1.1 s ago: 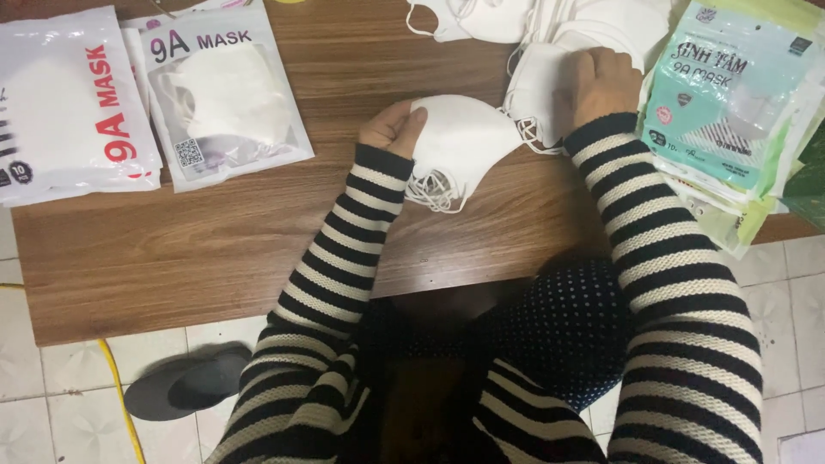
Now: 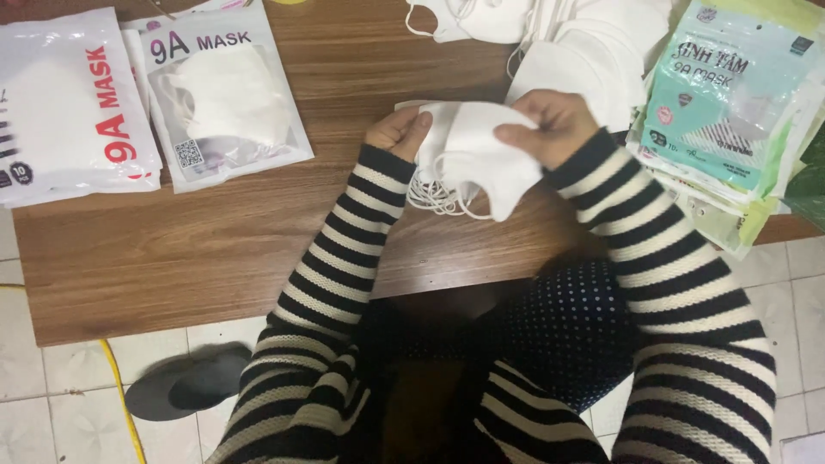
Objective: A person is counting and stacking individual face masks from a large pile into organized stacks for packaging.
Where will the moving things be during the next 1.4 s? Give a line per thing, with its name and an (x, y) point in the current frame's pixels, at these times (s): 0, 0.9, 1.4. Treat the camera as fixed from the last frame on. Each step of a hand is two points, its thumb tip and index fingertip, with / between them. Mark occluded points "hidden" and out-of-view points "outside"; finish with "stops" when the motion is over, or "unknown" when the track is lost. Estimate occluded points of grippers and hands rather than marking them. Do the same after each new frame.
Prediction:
stack of white face masks: (445, 152) (464, 150) (461, 146)
white folded face mask: (492, 155) (471, 142) (467, 139)
right hand: (498, 129)/(503, 122) (532, 89)/(537, 87) (569, 93)/(580, 66)

